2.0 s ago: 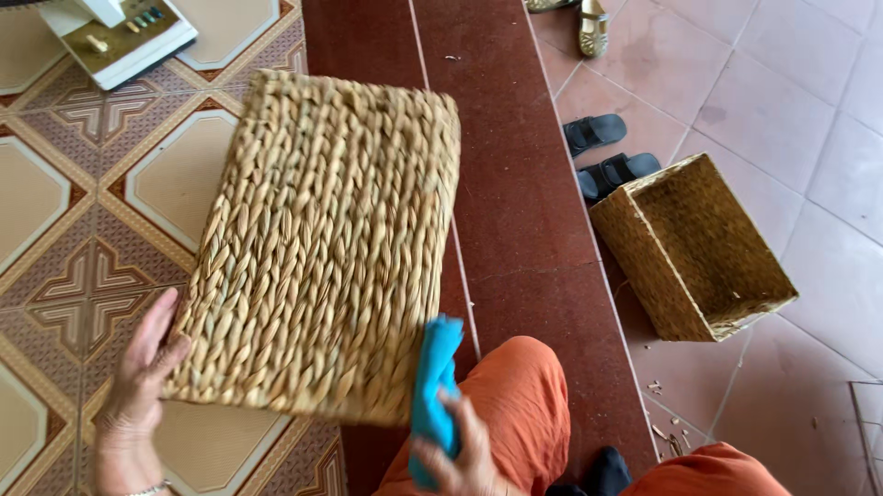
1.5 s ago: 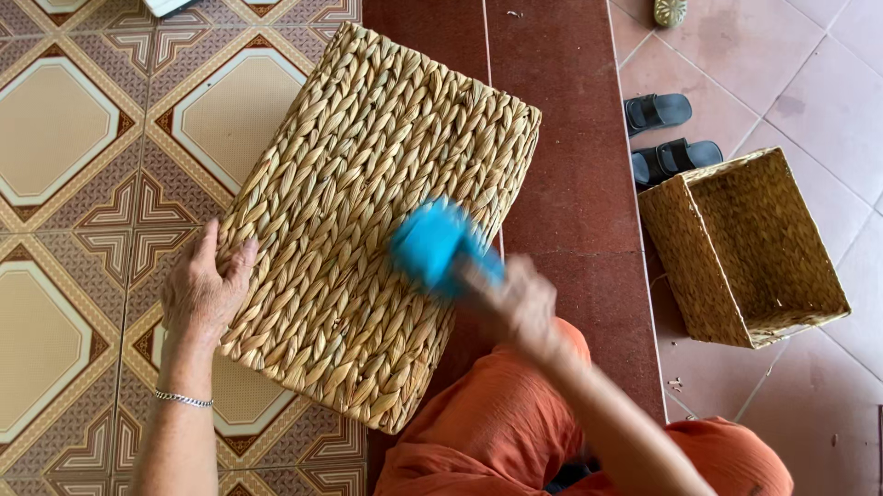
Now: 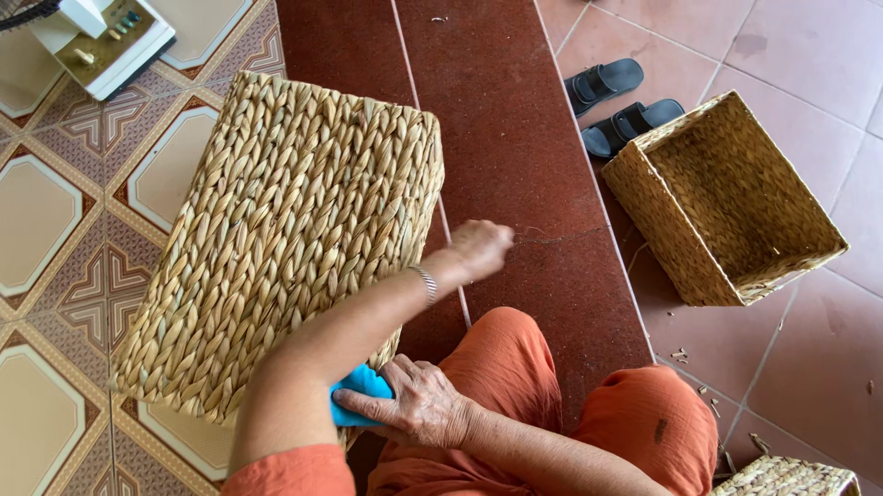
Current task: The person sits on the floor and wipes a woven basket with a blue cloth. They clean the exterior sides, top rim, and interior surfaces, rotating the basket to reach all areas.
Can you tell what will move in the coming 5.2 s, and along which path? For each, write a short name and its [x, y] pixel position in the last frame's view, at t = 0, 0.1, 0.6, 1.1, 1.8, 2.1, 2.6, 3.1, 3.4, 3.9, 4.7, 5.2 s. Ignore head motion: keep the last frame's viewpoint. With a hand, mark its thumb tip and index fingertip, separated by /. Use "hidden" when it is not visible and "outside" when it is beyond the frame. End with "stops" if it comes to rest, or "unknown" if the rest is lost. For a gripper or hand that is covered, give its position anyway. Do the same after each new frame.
large woven basket: [287, 241] [287, 241] [287, 241] [312, 242] [312, 244] [314, 242] [314, 227] [316, 229] [311, 240] [300, 259] [365, 275] [369, 284]
blue cloth: [359, 394] [364, 390] [377, 237] [325, 386] [338, 306] [355, 253] [313, 387] [410, 157] [333, 376] [482, 79] [553, 23] outside
left hand: [500, 240]/[497, 256] [553, 256]/[552, 258] [317, 249]/[313, 231] [237, 281]/[186, 260] [247, 282]/[195, 258] [249, 283]/[197, 258] [250, 277]/[201, 254] [249, 274]/[200, 251] [245, 286]/[198, 261] [169, 383]/[122, 382] [170, 289]/[224, 280] [176, 389]/[185, 319]
right hand: [370, 424]/[339, 398] [372, 420]/[341, 398] [422, 275]/[394, 244] [395, 386]/[338, 382] [391, 335]/[344, 320] [424, 272]/[373, 267] [382, 391]/[321, 387] [427, 208]/[411, 171] [396, 371]/[350, 368] [484, 102]/[496, 77] [574, 66]/[578, 35] [569, 51]/[606, 2]

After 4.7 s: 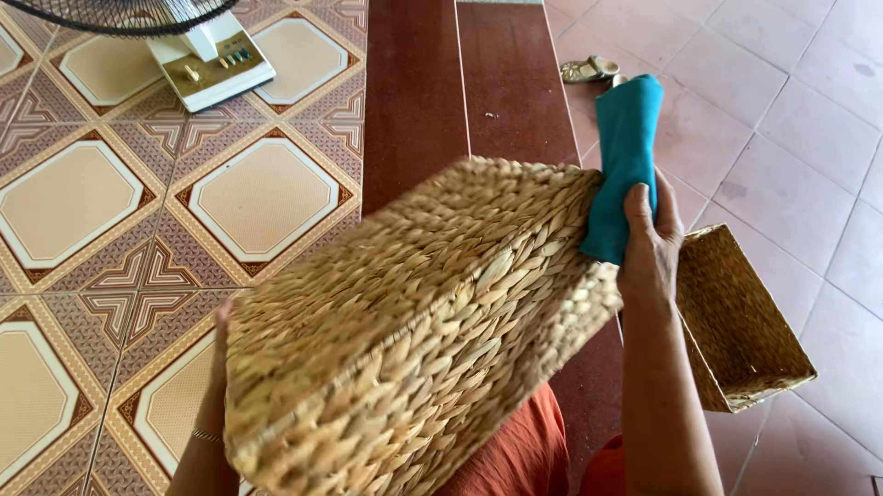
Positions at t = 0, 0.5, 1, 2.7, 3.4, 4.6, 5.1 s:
large woven basket: [414, 324] [438, 334] [446, 311] [441, 282] [429, 265] [406, 240] [403, 236]
blue cloth: [624, 158] [653, 146] [428, 306] [360, 286] [585, 209] [467, 224] [618, 246]
left hand: [221, 301]/[263, 302] [254, 397]/[263, 332] [216, 334]/[268, 299] [252, 303]/[251, 274] [249, 279]/[249, 260] [230, 234]/[235, 221] [314, 386]/[264, 339]
right hand: [638, 192]/[639, 170] [637, 182]/[668, 155] [467, 353]/[441, 332] [434, 350]/[396, 314] [554, 242]/[574, 214] [486, 280]/[481, 250] [622, 251]/[633, 235]

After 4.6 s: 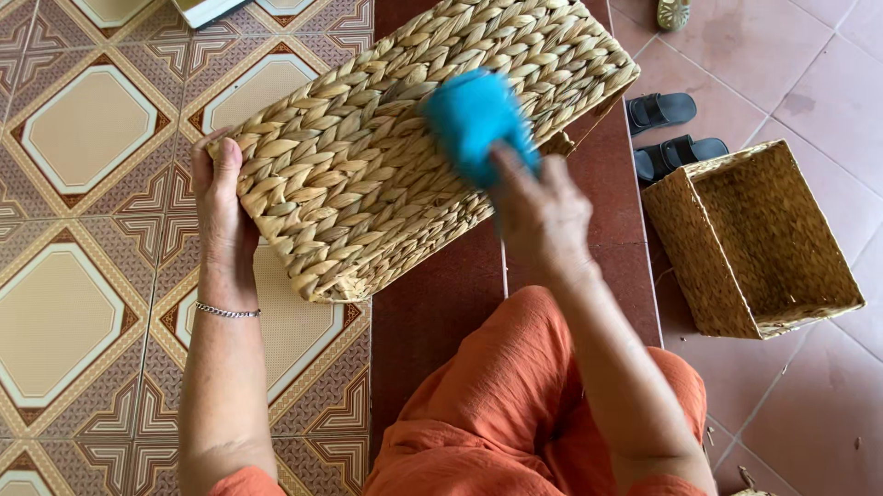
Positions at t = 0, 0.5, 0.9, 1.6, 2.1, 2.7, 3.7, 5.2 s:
large woven basket: [414, 149] [412, 147] [411, 151] [417, 156] [445, 179] stops
blue cloth: [477, 124] [654, 156] [601, 164] [588, 206] [630, 181] [654, 213] [477, 255] [493, 231]
left hand: [223, 139]/[232, 128] [326, 298]/[277, 254] [338, 296]/[322, 283] [333, 296]/[263, 281] [302, 283]/[284, 265] [298, 238]/[276, 210] [302, 254]/[276, 221] [307, 257]/[277, 224]
right hand: [499, 188]/[493, 153] [658, 161]/[672, 142] [599, 154]/[621, 134] [589, 171]/[598, 163] [625, 159]/[637, 148] [634, 241]/[663, 216] [483, 294]/[487, 262] [518, 268]/[510, 253]

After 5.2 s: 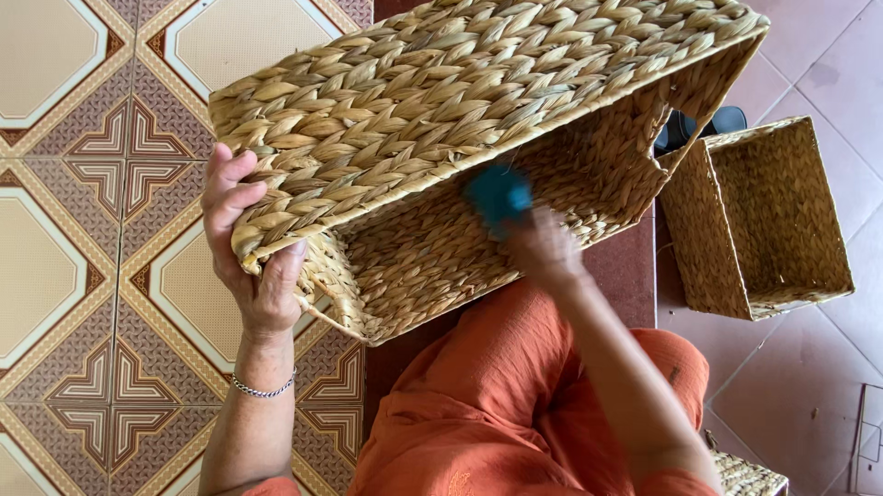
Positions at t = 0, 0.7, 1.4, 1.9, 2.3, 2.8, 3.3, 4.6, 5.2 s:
large woven basket: [469, 152] [462, 159] [450, 170] [452, 170] [452, 166] [452, 168] [459, 163] [457, 163] [448, 166]
blue cloth: [498, 197] [465, 228] [402, 267] [475, 218] [480, 214] [402, 253] [579, 183] [373, 281] [566, 192]
left hand: [302, 235]/[265, 195] [296, 239]/[257, 199] [290, 244]/[250, 197] [284, 244]/[243, 196] [283, 246]/[241, 199] [282, 250]/[239, 202] [290, 243]/[247, 199] [288, 246]/[245, 201] [311, 268]/[249, 227]
right hand: [522, 238]/[513, 221] [497, 266]/[489, 250] [449, 309]/[426, 288] [493, 268]/[493, 247] [502, 256]/[491, 244] [426, 318]/[424, 299] [575, 216]/[577, 208] [395, 337]/[377, 312] [558, 239]/[556, 226]

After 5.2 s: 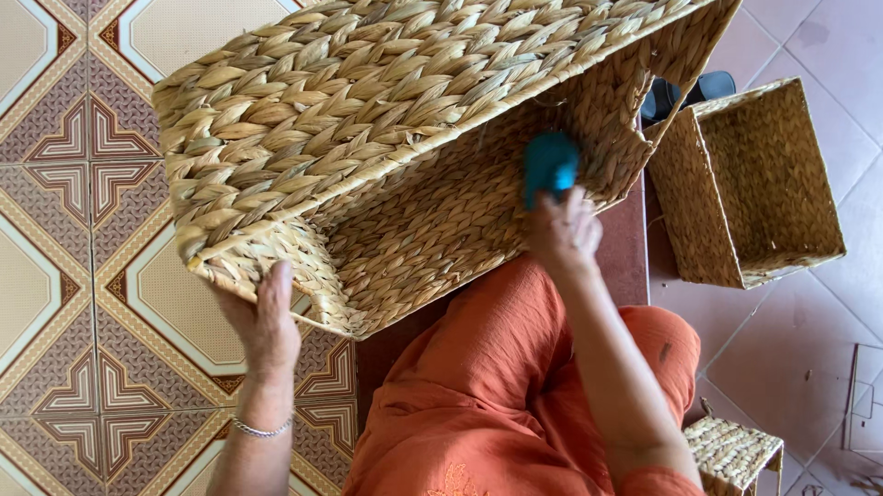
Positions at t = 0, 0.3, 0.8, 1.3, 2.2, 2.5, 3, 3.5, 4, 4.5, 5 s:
large woven basket: [421, 145] [424, 142] [460, 126] [461, 128] [422, 125] [423, 91] [366, 5] [391, 27] [421, 39] [488, 46] [469, 63]
blue cloth: [550, 165] [359, 266] [568, 153] [378, 253] [600, 147] [594, 149] [512, 184] [485, 234] [412, 204] [483, 184] [503, 140]
left hand: [283, 260]/[214, 222] [301, 267]/[265, 248] [328, 265]/[314, 253] [353, 289]/[317, 275] [369, 300]/[342, 282] [310, 266]/[262, 221] [103, 102]/[70, 32] outside [347, 51]/outside [434, 186]/[395, 80] [372, 257]/[324, 128]
right hand: [545, 215]/[542, 202] [396, 308]/[374, 285] [556, 194]/[563, 180] [429, 287]/[398, 268] [617, 159]/[643, 115] [609, 158]/[633, 120] [542, 195]/[544, 175] [505, 242]/[511, 207] [449, 254]/[414, 226] [472, 198]/[490, 167] [507, 205]/[508, 181]

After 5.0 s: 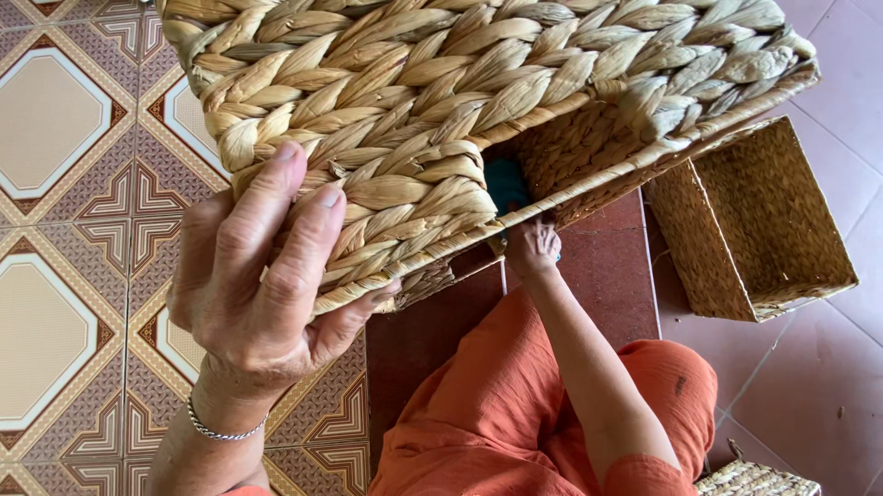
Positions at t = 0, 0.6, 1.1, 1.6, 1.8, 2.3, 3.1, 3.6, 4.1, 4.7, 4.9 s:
large woven basket: [462, 127] [467, 134] [471, 139] [471, 139] [471, 139] [471, 139] [489, 127] [491, 132] [501, 108] [481, 108] [482, 112]
blue cloth: [505, 186] [500, 193] [507, 198] [516, 204] [512, 194] [502, 202] [515, 176] hidden hidden [436, 261] [520, 178]
left hand: [373, 298]/[334, 195] [382, 298]/[261, 259] [457, 347]/[457, 328] [469, 192]/[466, 180] [456, 208]/[452, 195] [424, 241]/[418, 230] [453, 273]/[446, 257] [458, 316]/[448, 292] [396, 344]/[389, 330] [402, 271]/[383, 256] [366, 271]/[374, 253]
right hand: [512, 246]/[512, 223] [499, 254]/[502, 239] [465, 273]/[467, 260] [505, 237]/[523, 214] [494, 231]/[514, 208] [493, 235]/[507, 213] [491, 225]/[507, 193] [491, 228]/[503, 206] [456, 267]/[467, 249] [466, 272]/[434, 255] [505, 237]/[515, 225]

